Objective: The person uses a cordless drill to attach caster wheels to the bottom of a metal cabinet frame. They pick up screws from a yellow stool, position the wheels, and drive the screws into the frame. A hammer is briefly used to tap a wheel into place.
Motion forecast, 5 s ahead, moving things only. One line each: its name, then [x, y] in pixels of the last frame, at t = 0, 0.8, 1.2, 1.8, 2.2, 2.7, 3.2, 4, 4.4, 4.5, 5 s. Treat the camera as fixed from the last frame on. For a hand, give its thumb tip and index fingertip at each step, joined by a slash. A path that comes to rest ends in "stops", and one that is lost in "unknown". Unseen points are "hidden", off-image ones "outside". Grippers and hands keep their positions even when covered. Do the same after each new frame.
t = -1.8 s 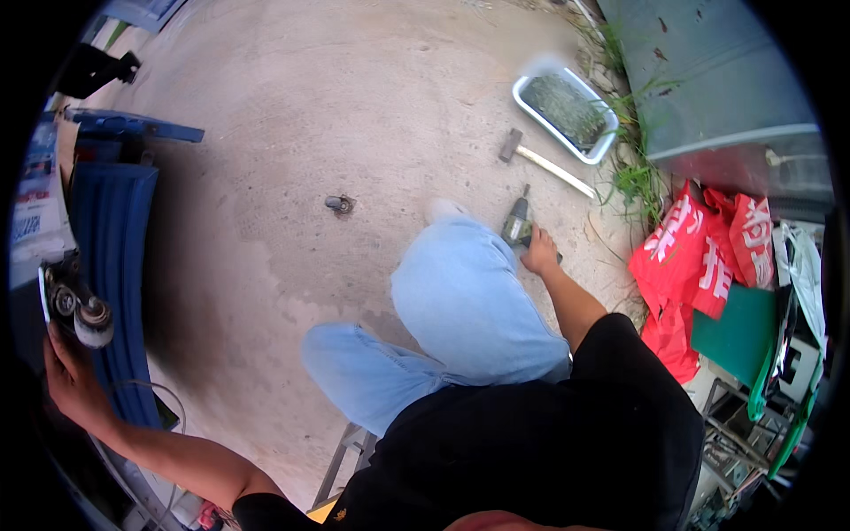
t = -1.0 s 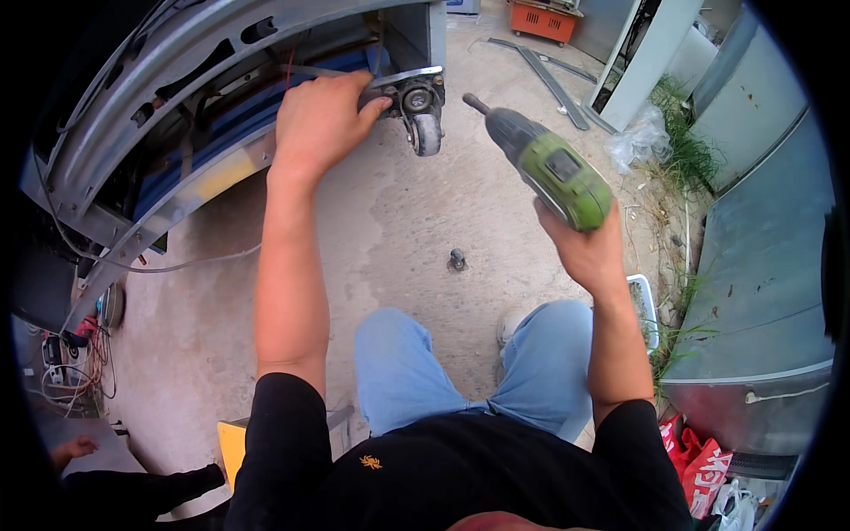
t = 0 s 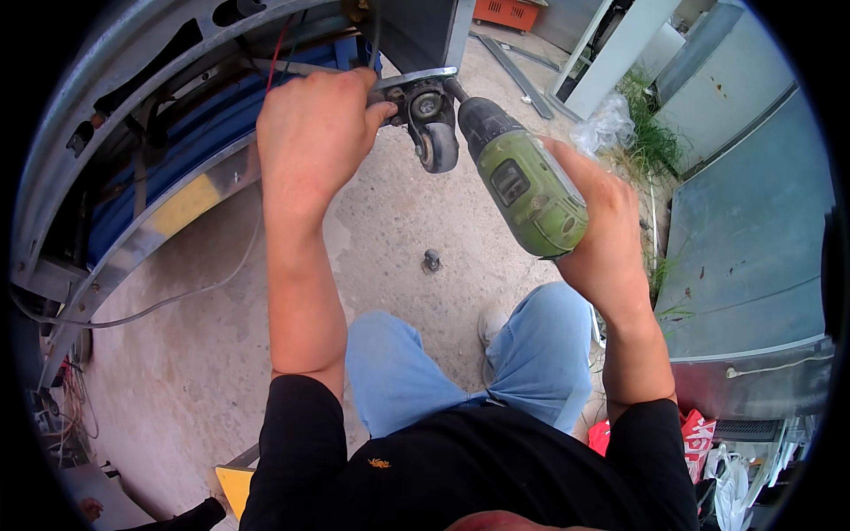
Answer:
green cordless drill: [523, 183] [510, 173] [448, 296] [419, 277] [403, 260] [391, 278] [415, 291] [399, 309] [408, 335] [432, 318] [503, 293]
small metal screw: hidden hidden hidden hidden [295, 522] [295, 522] [295, 522] [292, 527] [277, 401] [308, 318] [404, 244]
left hand: [384, 105]/[354, 98] [379, 104]/[354, 84] [363, 106]/[333, 82] [365, 99]/[343, 70] [378, 367]/[370, 358] outside [246, 474]/[247, 467] [302, 527]/[294, 523] [272, 409]/[271, 398] [286, 332]/[295, 319] [385, 247]/[397, 242]
right hand: [528, 204]/[532, 149] [532, 206]/[537, 145] [476, 307]/[453, 278] [447, 286]/[423, 264] [421, 280]/[413, 267] [409, 293]/[402, 282] [432, 314]/[427, 293] [415, 330]/[411, 314] [429, 349]/[391, 321] [446, 340]/[423, 304] [502, 319]/[494, 278]

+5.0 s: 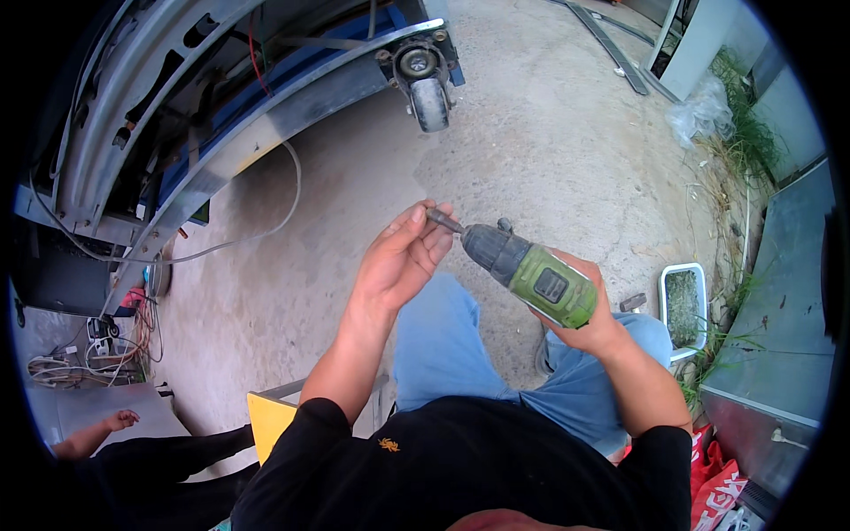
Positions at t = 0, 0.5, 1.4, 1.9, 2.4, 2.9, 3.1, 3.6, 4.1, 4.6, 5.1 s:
green cordless drill: [534, 275] [551, 236] [528, 197] [515, 192] [507, 183] [502, 180] [499, 173] [527, 235] [437, 281] [421, 281] [413, 291]
small metal screw: [425, 208] [470, 114] [445, 73] hidden hidden hidden hidden hidden hidden hidden hidden
small metal screw: [284, 450] [284, 450] [284, 450] [284, 450] [284, 450] [284, 450] [284, 450] [284, 450] [284, 450] [289, 445] [285, 285]
left hand: [411, 210]/[427, 206] [453, 124]/[477, 117] [447, 107]/[467, 88] [410, 161]/[411, 146] [369, 57]/[352, 54] [368, 59]/[350, 55] [369, 59]/[353, 56] [378, 62]/[363, 42] [351, 372]/[344, 365] [292, 448]/[285, 444] [275, 296]/[280, 284]
right hand: [530, 304]/[524, 255] [540, 260]/[552, 196] [520, 226]/[538, 151] [535, 223]/[535, 145] [533, 211]/[526, 145] [526, 206]/[524, 142] [527, 200]/[523, 136] [536, 269]/[518, 216] [461, 293]/[439, 281] [448, 296]/[421, 281] [430, 328]/[401, 274]

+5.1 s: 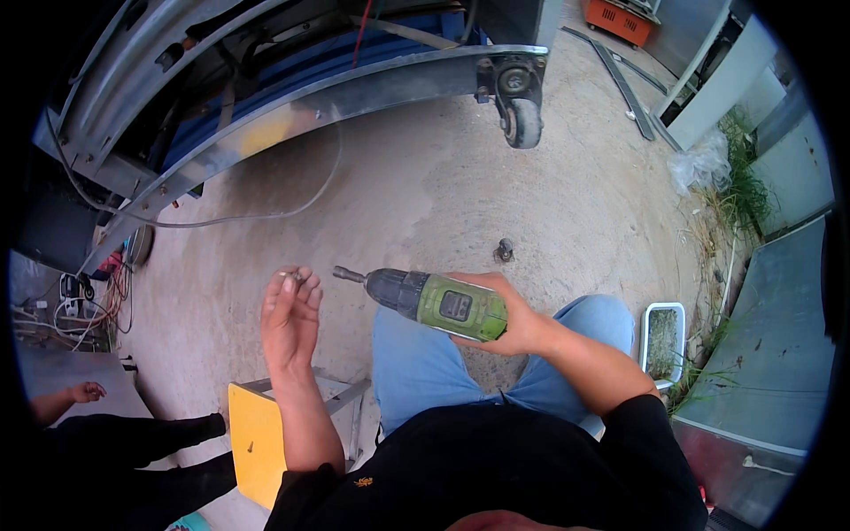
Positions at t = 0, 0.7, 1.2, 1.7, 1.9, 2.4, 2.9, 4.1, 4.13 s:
green cordless drill: [442, 303] [513, 315] [533, 261] [540, 215] [548, 217] [544, 214] [553, 219] [596, 260] [596, 260]
small metal screw: [295, 276] [441, 213] [471, 107] [477, 72] [483, 76] [482, 72] [477, 69] hidden hidden
left hand: [285, 287]/[290, 275] [419, 215]/[434, 215] [449, 112]/[470, 123] [467, 75]/[488, 86] [472, 75]/[493, 89] [445, 89]/[432, 86] [451, 85]/[414, 78] [464, 105]/[433, 92] [464, 105]/[432, 92]
right hand: [453, 341]/[433, 284] [518, 328]/[520, 275] [519, 280]/[545, 221] [519, 246]/[533, 202] [519, 251]/[534, 202] [515, 235]/[522, 212] [522, 254]/[534, 202] [545, 286]/[566, 235] [545, 287]/[566, 234]

